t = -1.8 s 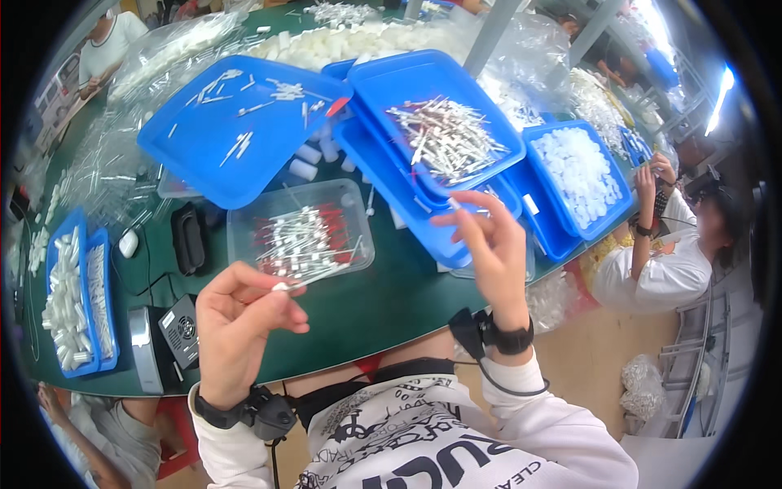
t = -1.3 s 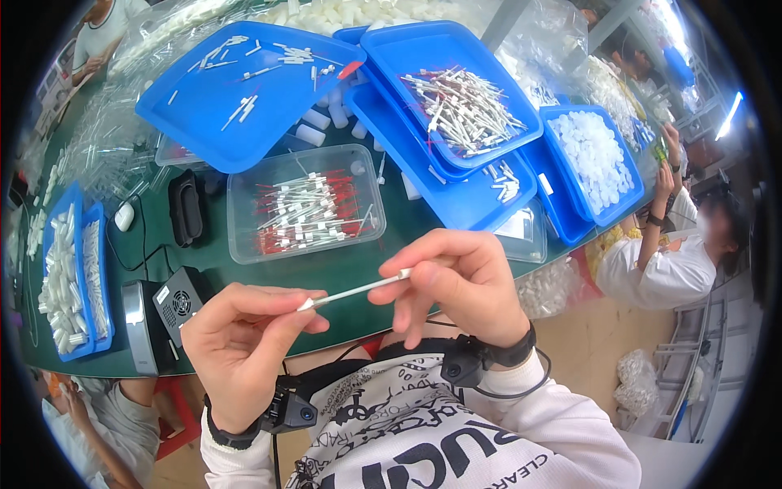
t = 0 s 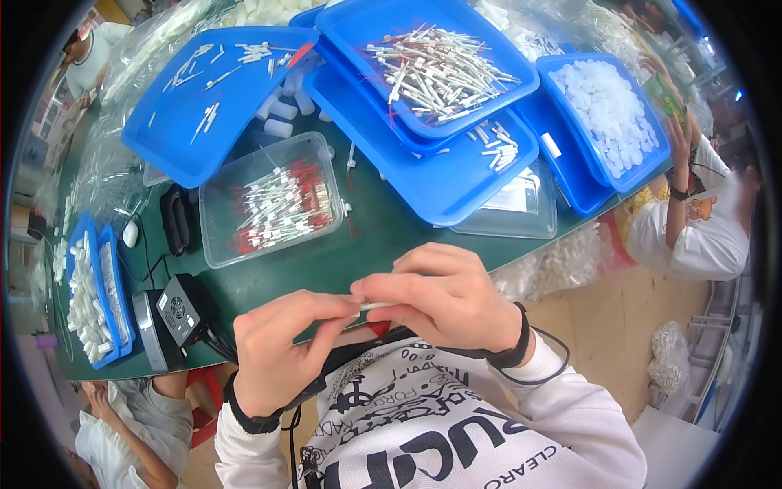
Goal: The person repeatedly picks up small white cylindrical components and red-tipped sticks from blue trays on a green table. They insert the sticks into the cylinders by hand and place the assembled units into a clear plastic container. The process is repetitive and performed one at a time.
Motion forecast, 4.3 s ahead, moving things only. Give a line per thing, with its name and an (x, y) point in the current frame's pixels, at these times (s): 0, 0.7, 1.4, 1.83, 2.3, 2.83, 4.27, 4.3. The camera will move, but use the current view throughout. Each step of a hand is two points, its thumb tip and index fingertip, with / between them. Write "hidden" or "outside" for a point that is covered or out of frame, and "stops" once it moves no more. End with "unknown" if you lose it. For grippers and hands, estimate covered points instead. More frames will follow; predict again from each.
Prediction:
white stick with red wires: hidden hidden (477, 145) (468, 148) (456, 151) (336, 274) (364, 293) (366, 296)
left hand: (342, 312)/(345, 306) (288, 217)/(283, 207) (235, 205)/(233, 204) (241, 215)/(236, 217) (228, 221)/(234, 204) (312, 282)/(329, 264) (350, 305)/(352, 291) (352, 308)/(354, 294)
right hand: (372, 309)/(363, 290) (442, 65)/(441, 57) (483, 156)/(483, 148) (468, 144)/(471, 143) (474, 167)/(468, 158) (365, 283)/(351, 268) (383, 292)/(383, 286) (384, 296)/(385, 290)

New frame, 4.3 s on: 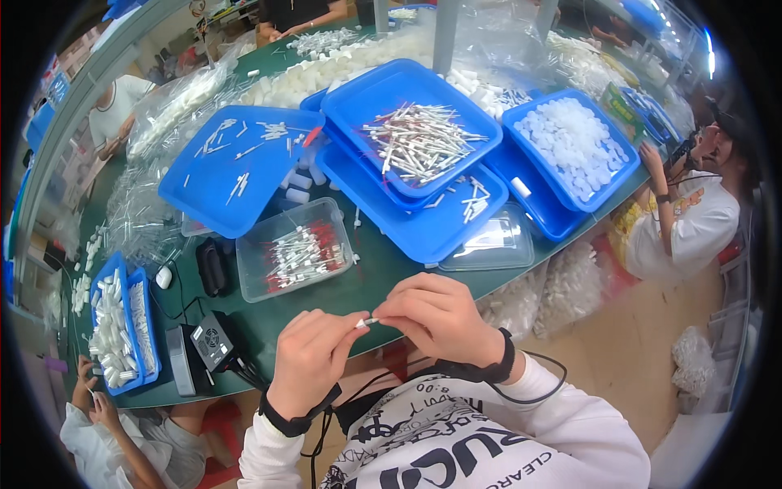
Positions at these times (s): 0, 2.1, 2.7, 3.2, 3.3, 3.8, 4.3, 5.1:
white stick with red wires: (371, 320) (313, 295) (319, 300) (321, 297) (321, 297) (322, 295) stops
short white sleeve tube: (376, 319) (314, 295) (319, 300) (321, 297) stops
left hand: (361, 332)/(363, 320) (302, 306)/(301, 296) (307, 312)/(305, 304) (311, 311)/(307, 304) (311, 311)/(306, 304) (309, 311)/(307, 305) (312, 308)/(308, 304) (314, 306)/(310, 302)
right hand: (385, 320)/(385, 313) (625, 107)/(642, 109) (628, 123)/(633, 124) (627, 137)/(625, 135) (627, 138)/(625, 135) (630, 129)/(630, 125) (621, 124)/(623, 124) (623, 127)/(621, 124)

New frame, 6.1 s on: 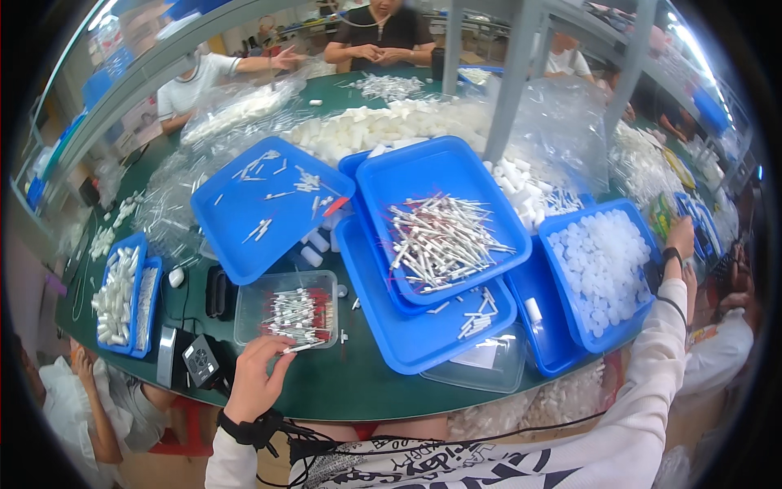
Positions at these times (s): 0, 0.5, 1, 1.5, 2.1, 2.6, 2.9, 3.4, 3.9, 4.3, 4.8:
white stick with red wires: (302, 347) (289, 341) (280, 341) (282, 347) (269, 347) (287, 347) (307, 348) (316, 360) (322, 367) (341, 391) hidden
short white sleeve tube: (301, 348) (290, 345) (279, 342) (282, 347) (269, 347) (287, 347) (305, 350) (314, 361) (319, 367) (338, 391) hidden
yellow snack chip: hidden (666, 274) (451, 420) (451, 487) hidden hidden hidden hidden hidden hidden hidden
left hand: (288, 358)/(285, 353) (278, 347)/(276, 337) (277, 347)/(277, 336) (274, 355)/(279, 350) (261, 355)/(265, 356) (280, 357)/(283, 356) (290, 359)/(292, 355) (296, 373)/(296, 355) (297, 375)/(306, 356) (313, 398)/(317, 386) (290, 348)/(296, 327)
right hand: (676, 216)/(680, 220) (676, 280)/(675, 274) (464, 418)/(462, 409) (474, 484)/(472, 472) (538, 485)/(538, 475) outside outside (437, 466)/(444, 466) (431, 462)/(438, 456) (352, 393)/(356, 358) (386, 339)/(399, 338)

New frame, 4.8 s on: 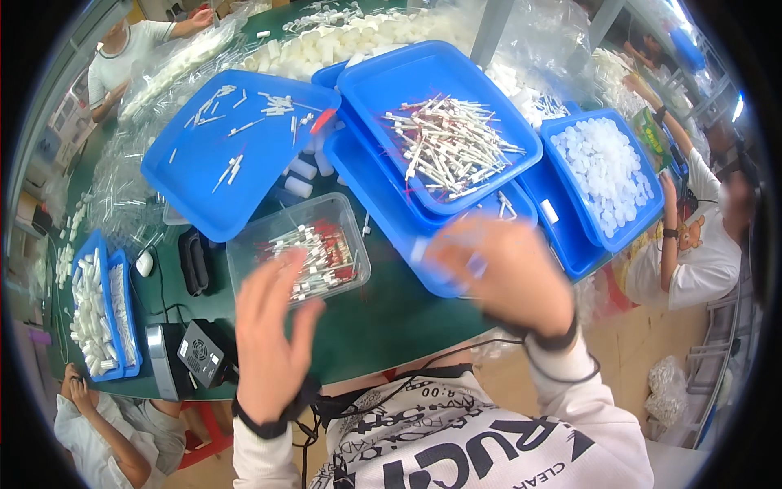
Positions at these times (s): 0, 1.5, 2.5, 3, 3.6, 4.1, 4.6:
white stick with red wires: hidden (333, 305) (400, 358) (404, 366) (427, 360) (441, 316) hidden
short white sleeve tube: hidden (432, 315) (438, 353) (431, 356) (424, 359) (444, 317) hidden
left hand: (305, 301)/(307, 271) (336, 331)/(342, 301) (356, 373)/(376, 354) (377, 378)/(393, 364) (389, 372)/(400, 361) (378, 334)/(385, 290) (288, 274)/(287, 268)
right hand: (428, 261)/(440, 258) (440, 310)/(437, 294) (442, 356)/(430, 344) (428, 377)/(419, 362) (438, 371)/(445, 345) (451, 320)/(457, 314) (445, 131)/(450, 125)

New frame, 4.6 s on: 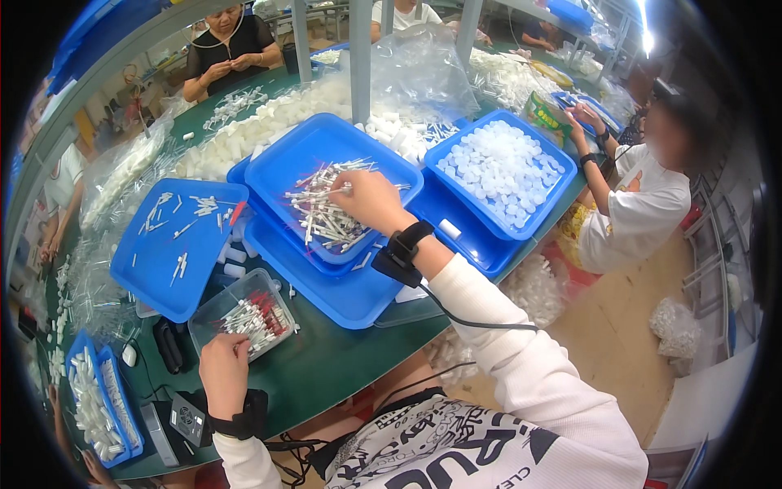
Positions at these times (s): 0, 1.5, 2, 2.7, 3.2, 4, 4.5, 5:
white stick with red wires: hidden hidden (364, 259) (319, 354) (321, 363) (335, 365) (341, 365) (343, 366)
left hand: (242, 343)/(241, 339) (236, 334)/(231, 331) (224, 320)/(224, 314) (295, 368)/(302, 359) (302, 374)/(310, 363) (317, 376)/(325, 368) (321, 377)/(327, 371) (325, 378)/(330, 372)
right hand: (332, 196)/(337, 188) (402, 244)/(400, 242) (372, 254)/(378, 256) (335, 352)/(316, 340) (342, 360)/(327, 354) (353, 361)/(341, 357) (360, 365)/(348, 361) (356, 366)/(352, 359)

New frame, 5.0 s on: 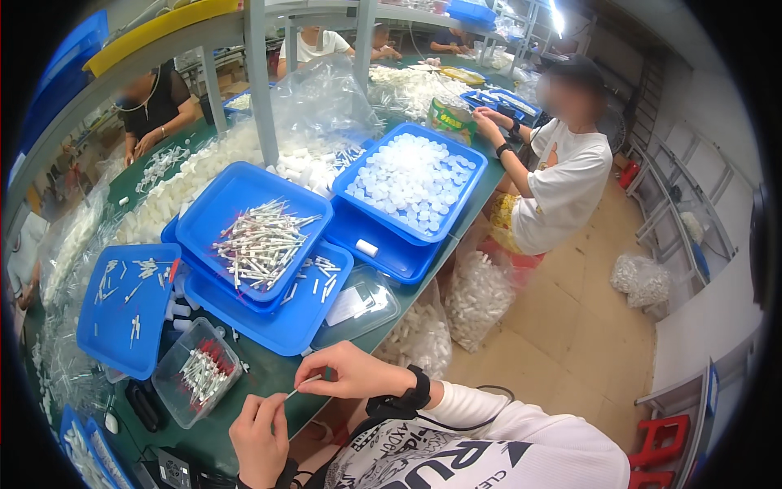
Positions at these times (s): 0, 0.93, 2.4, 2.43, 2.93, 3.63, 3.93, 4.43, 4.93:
white stick with red wires: (293, 392) (284, 388) (294, 403) (294, 405) (293, 400) (283, 395) (260, 406) (255, 386) hidden
short white sleeve tube: (310, 381) (304, 378) (306, 397) (306, 398) (305, 393) (289, 391) (264, 402) (255, 386) hidden
left hand: (280, 407)/(283, 400) (272, 403)/(275, 397) (290, 414)/(286, 406) (290, 414)/(286, 406) (286, 411)/(278, 401) (270, 410)/(270, 403) (251, 421)/(247, 415) (241, 406)/(237, 398) (209, 386)/(192, 364)
right hand: (304, 390)/(300, 385) (296, 385)/(287, 374) (307, 403)/(308, 398) (306, 405)/(307, 400) (305, 402)/(301, 396) (288, 402)/(286, 393) (262, 413)/(258, 404) (268, 387)/(255, 373) (262, 279)/(258, 276)

